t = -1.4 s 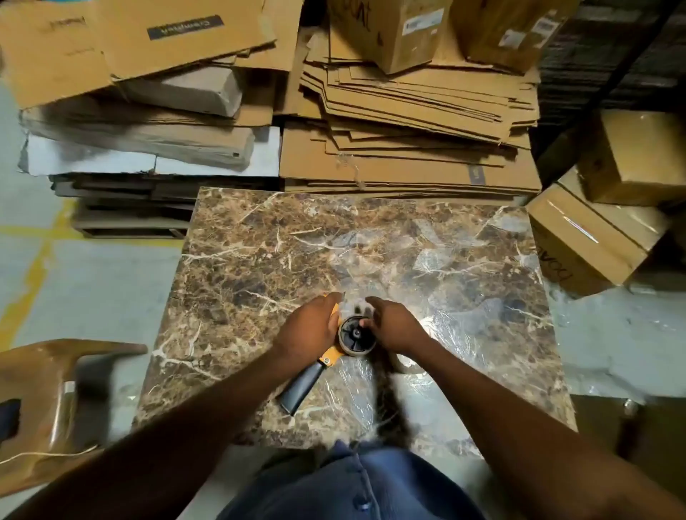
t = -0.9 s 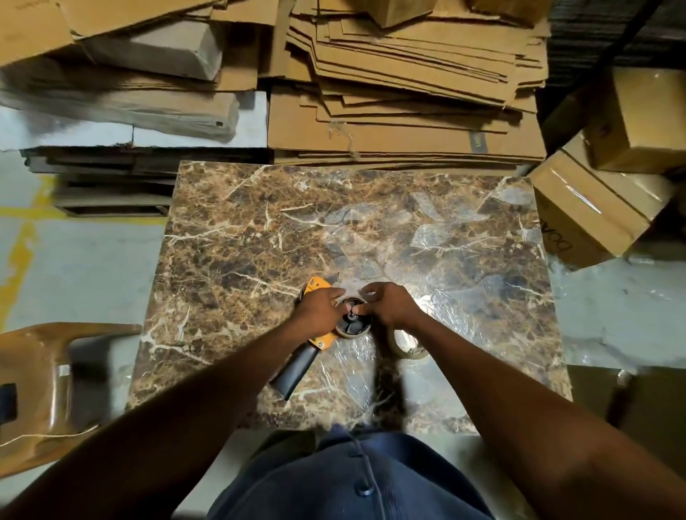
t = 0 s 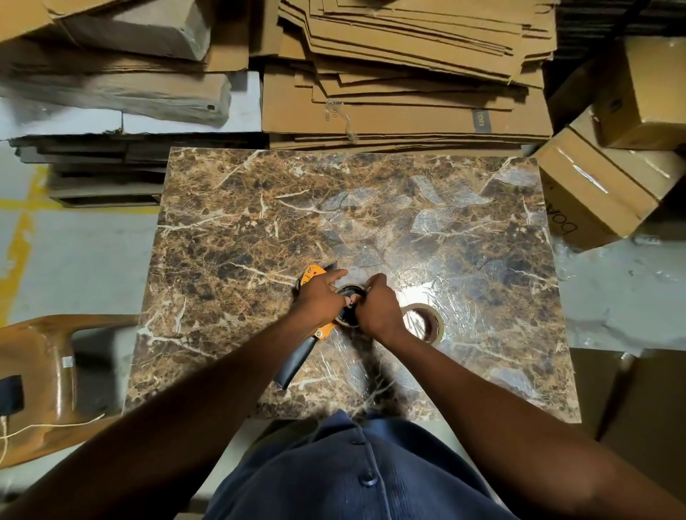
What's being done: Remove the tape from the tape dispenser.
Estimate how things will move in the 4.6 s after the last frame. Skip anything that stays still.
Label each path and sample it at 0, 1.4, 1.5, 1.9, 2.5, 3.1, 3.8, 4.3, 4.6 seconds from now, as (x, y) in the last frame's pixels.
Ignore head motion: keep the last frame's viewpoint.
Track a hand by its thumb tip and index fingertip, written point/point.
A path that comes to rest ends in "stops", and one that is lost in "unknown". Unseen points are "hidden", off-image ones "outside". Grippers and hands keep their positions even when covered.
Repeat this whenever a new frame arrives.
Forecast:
thin brown tape roll: (352, 307) (349, 307) (349, 307) (350, 307) (349, 309) (353, 309) (352, 311) (349, 308) (369, 293)
left hand: (342, 299)/(343, 270) (349, 305)/(352, 282) (348, 305)/(353, 282) (344, 305)/(352, 282) (342, 306)/(330, 303) (343, 306)/(333, 295) (346, 305)/(330, 296) (352, 300)/(349, 270) (377, 277)/(374, 219)
right hand: (362, 303)/(371, 289) (349, 335)/(352, 297) (349, 335)/(352, 298) (347, 326)/(342, 297) (359, 333)/(353, 299) (350, 327)/(360, 283) (365, 310)/(375, 289) (362, 299)/(379, 260) (373, 275)/(408, 227)

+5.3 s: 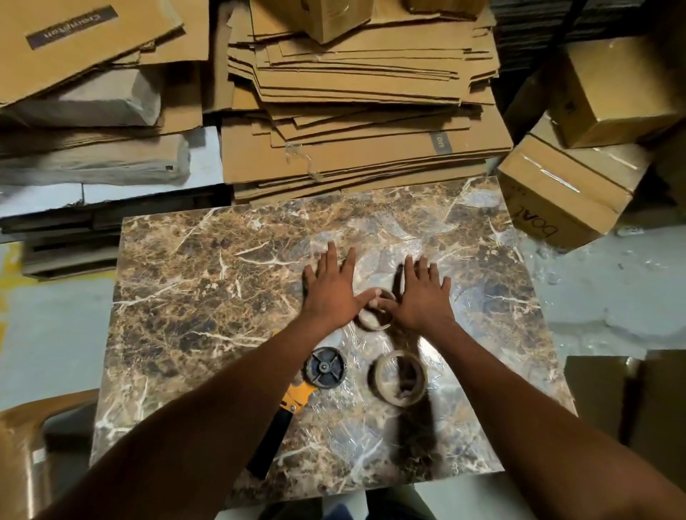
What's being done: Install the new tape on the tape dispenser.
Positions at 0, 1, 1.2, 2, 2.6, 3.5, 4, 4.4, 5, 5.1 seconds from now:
orange and black tape dispenser: (299, 391) (299, 391) (299, 391) (299, 391) (299, 391) (299, 391) (290, 404) (282, 364) stops
clear yellowish tape roll: (399, 377) (400, 383) (395, 384) (322, 374) (321, 373) (323, 370) (324, 368) (323, 371) stops
left hand: (378, 288)/(352, 247) (391, 408)/(394, 344) (387, 410)/(388, 341) (316, 398)/(314, 333) (315, 396)/(315, 336) (315, 390)/(318, 336) (285, 390)/(287, 382) (332, 414)/(301, 391) (319, 402)/(311, 402) (314, 401)/(309, 406)
right hand: (373, 295)/(411, 256) (398, 414)/(402, 341) (395, 413)/(396, 341) (324, 403)/(322, 332) (324, 403)/(324, 332) (326, 398)/(329, 333) (361, 391)/(356, 363) (364, 394)/(343, 356) (367, 393)/(352, 380) (363, 395)/(354, 386)

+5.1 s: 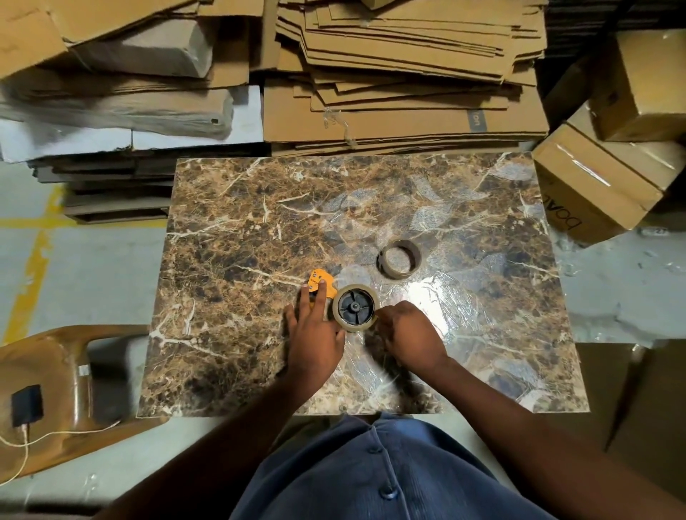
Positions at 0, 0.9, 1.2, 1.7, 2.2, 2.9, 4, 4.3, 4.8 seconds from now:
orange and black tape dispenser: (325, 295) (317, 300) (315, 300) (314, 301) (313, 300) (304, 292) (313, 316) (304, 317) (311, 320)
clear yellowish tape roll: (355, 307) (350, 315) (349, 314) (349, 315) (348, 314) (344, 322) (348, 323) (344, 323) (339, 311)
left hand: (343, 333)/(338, 337) (325, 321)/(326, 312) (320, 321)/(324, 321) (321, 324)/(321, 322) (318, 316)/(321, 320) (316, 320)/(316, 322) (304, 308)/(308, 317) (286, 301)/(286, 300) (293, 313)/(293, 311)
right hand: (389, 330)/(381, 322) (346, 343)/(352, 293) (344, 339)/(356, 297) (342, 339)/(359, 298) (338, 338)/(360, 301) (310, 295)/(315, 274) (333, 289)/(316, 272) (331, 289)/(317, 271) (331, 292)/(333, 272)

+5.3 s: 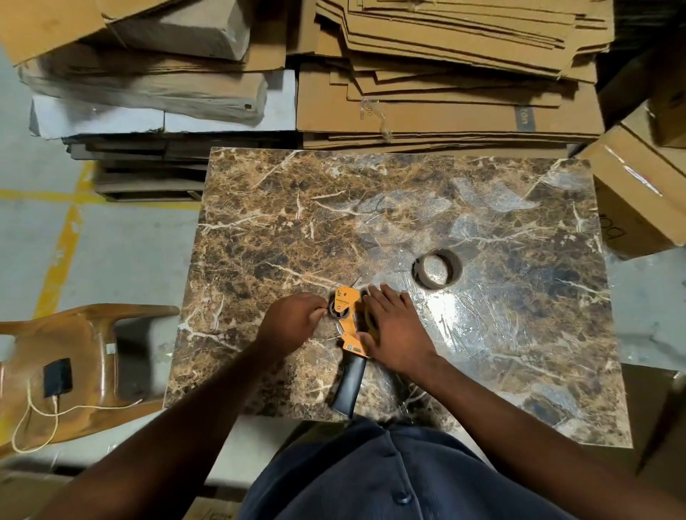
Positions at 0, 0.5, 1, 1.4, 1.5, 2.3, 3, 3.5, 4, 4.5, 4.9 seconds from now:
orange and black tape dispenser: (350, 335) (352, 335) (353, 335) (356, 337) (356, 337) (362, 339) (358, 339) (354, 336) (356, 338) (356, 339) (364, 346)
clear yellowish tape roll: (374, 322) (375, 321) (376, 322) (378, 319) (378, 320) (387, 318) (384, 322) (380, 320) (381, 319) (383, 319) (390, 317)
left hand: (321, 308)/(324, 310) (322, 305)/(333, 305) (320, 317)/(325, 316) (324, 328)/(328, 328) (331, 328)/(334, 331) (342, 325)/(341, 326) (341, 324)/(342, 321) (342, 324)/(343, 318) (340, 326)/(340, 321) (332, 318)/(330, 331) (357, 308)/(362, 298)
right hand: (358, 331)/(367, 292) (363, 331)/(366, 294) (370, 330)/(366, 294) (370, 330)/(367, 293) (369, 333)/(368, 292) (377, 328)/(396, 299) (387, 339)/(372, 301) (372, 337)/(385, 325) (380, 337)/(380, 322) (379, 334)/(382, 322) (395, 318)/(405, 298)

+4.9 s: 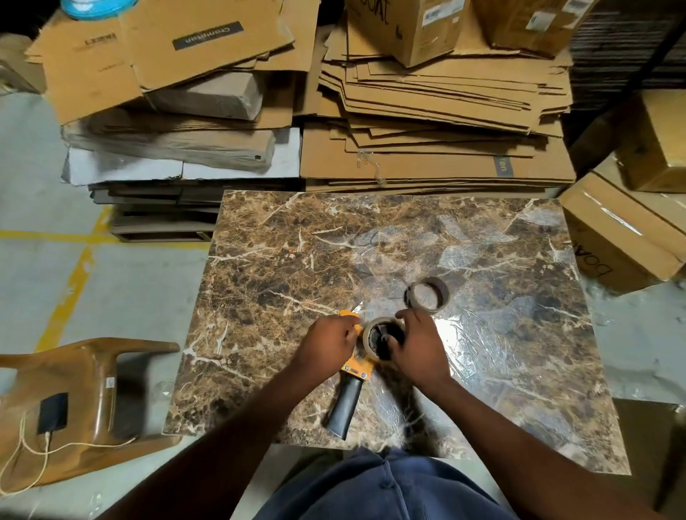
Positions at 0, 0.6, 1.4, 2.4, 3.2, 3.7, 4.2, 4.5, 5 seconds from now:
clear yellowish tape roll: (384, 339) (387, 340) (389, 340) (407, 317) (392, 343) stops
left hand: (352, 329)/(357, 321) (377, 339)/(383, 319) (375, 338)/(384, 302) (368, 310)/(381, 299) (383, 331)/(376, 319) (374, 338)/(381, 319) (377, 339)/(379, 318) (378, 336)/(377, 310) (374, 354)/(369, 357)
right hand: (387, 340)/(397, 321) (397, 345)/(394, 326) (391, 328)/(408, 312) (408, 326)/(417, 322) (416, 348)/(429, 362) (410, 363)/(400, 362) (414, 365)/(403, 364) (405, 359)/(423, 343) (412, 367)/(410, 370)

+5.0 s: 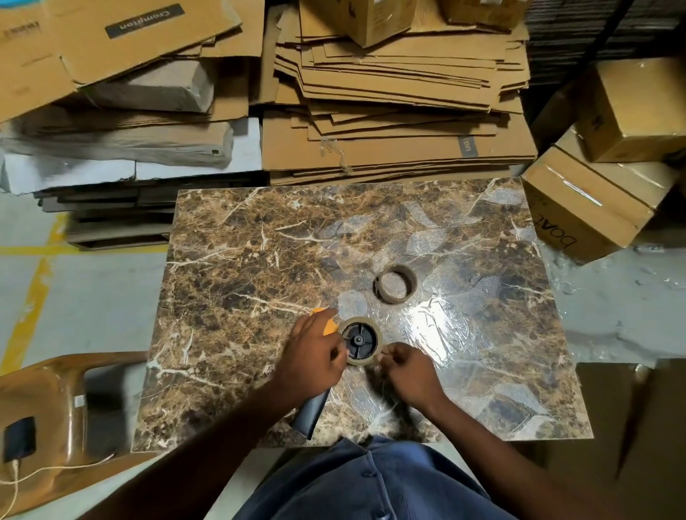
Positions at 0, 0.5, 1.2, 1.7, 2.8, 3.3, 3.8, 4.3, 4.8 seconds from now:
orange and black tape dispenser: (325, 359) (325, 353) (330, 331) (333, 326) (315, 333) (302, 329) (314, 345) (314, 344) (317, 339)
clear yellowish tape roll: (359, 340) (358, 341) (365, 342) (366, 341) (348, 337) (336, 339) (362, 310) stops
left hand: (343, 350)/(339, 354) (332, 366)/(326, 338) (346, 368)/(334, 343) (340, 354)/(341, 344) (306, 318)/(309, 319) (300, 299)/(302, 296) (305, 306)/(308, 302) (306, 306)/(311, 303) (306, 309)/(307, 308)
right hand: (383, 358)/(380, 362) (391, 359)/(373, 339) (367, 374)/(367, 366) (366, 369)/(365, 363) (350, 345)/(343, 299) (312, 332)/(340, 293) (317, 324)/(325, 280) (304, 333)/(324, 282) (310, 327)/(329, 290)

